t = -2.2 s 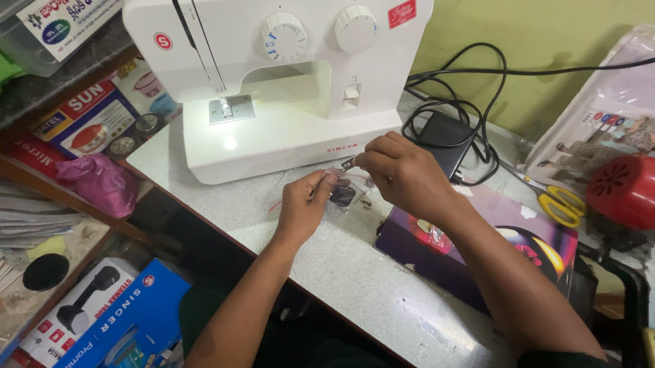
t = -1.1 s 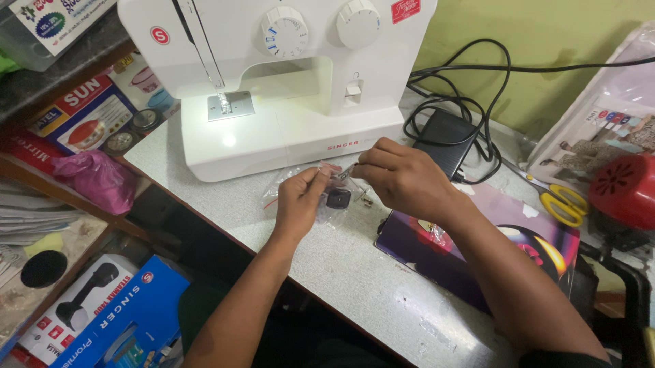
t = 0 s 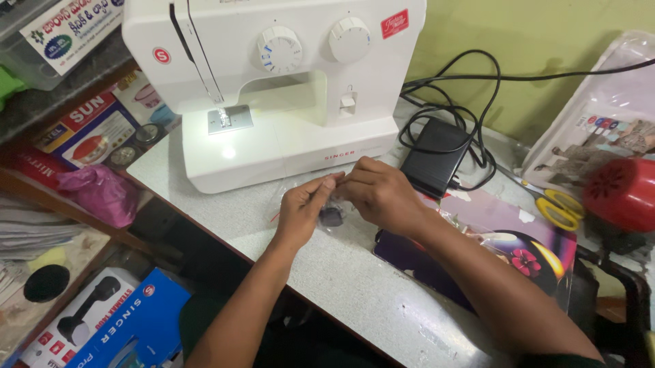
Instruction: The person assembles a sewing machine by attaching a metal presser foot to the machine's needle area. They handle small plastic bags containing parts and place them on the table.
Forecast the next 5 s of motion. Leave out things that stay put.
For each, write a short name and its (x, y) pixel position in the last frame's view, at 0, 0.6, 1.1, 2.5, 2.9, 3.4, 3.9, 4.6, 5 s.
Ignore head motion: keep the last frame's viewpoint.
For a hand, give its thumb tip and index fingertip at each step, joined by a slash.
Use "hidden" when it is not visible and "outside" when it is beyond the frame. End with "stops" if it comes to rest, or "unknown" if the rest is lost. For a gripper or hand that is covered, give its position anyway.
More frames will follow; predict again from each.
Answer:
clear zip bag of presser feet: (333, 210) (332, 192) (327, 196) (334, 199) (334, 199) (335, 194) (335, 194) (336, 199) (333, 200)
left hand: (332, 181)/(341, 177) (318, 177)/(329, 167) (312, 175)/(321, 169) (326, 178)/(332, 172) (329, 181)/(335, 174) (327, 181)/(334, 175) (327, 179)/(335, 174) (333, 193)/(339, 182) (336, 193)/(341, 181)
right hand: (350, 194)/(340, 194) (370, 188)/(360, 179) (347, 226)/(349, 217) (347, 180)/(353, 170) (341, 204)/(346, 187) (366, 185)/(365, 176) (369, 210)/(369, 204) (376, 184)/(369, 176) (359, 189)/(353, 177)

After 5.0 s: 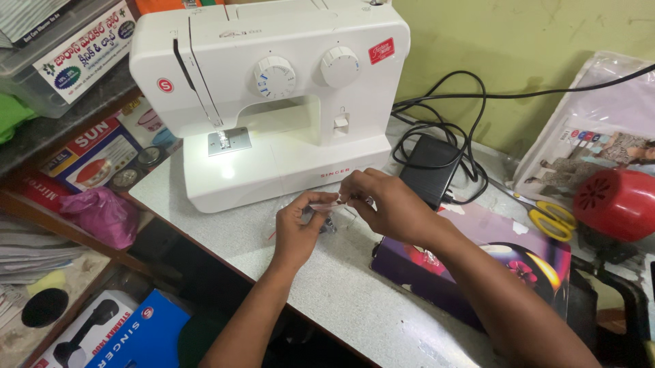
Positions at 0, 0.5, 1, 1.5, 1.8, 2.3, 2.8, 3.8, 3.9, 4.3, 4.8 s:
left hand: (330, 208)/(335, 197) (329, 210)/(334, 200) (330, 210)/(335, 201) (334, 208)/(335, 197) (323, 196)/(334, 192) (316, 194)/(331, 185) (305, 189)/(322, 187) (325, 200)/(331, 187) (326, 201)/(332, 187) stops
right hand: (352, 205)/(345, 194) (344, 208)/(339, 192) (340, 210)/(334, 192) (341, 203)/(335, 190) (337, 206)/(334, 201) (337, 210)/(336, 196) (351, 231)/(347, 218) (374, 164)/(373, 171) (374, 166)/(373, 174) (373, 170)/(374, 178) (371, 164)/(372, 168)

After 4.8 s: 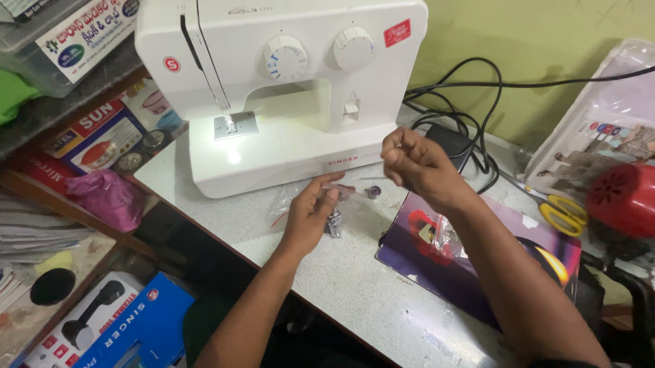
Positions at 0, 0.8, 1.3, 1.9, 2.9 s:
clear zip bag of small metal parts: (446, 236) (446, 236) (482, 264) (413, 251) (375, 208)
left hand: (339, 193)/(344, 175) (375, 240)/(389, 230) (454, 282)/(458, 258) (385, 237)/(396, 220) (371, 197)/(358, 166)
right hand: (385, 153)/(386, 157) (394, 167)/(397, 158) (490, 259)/(488, 227) (417, 227)/(420, 206) (387, 151)/(378, 140)

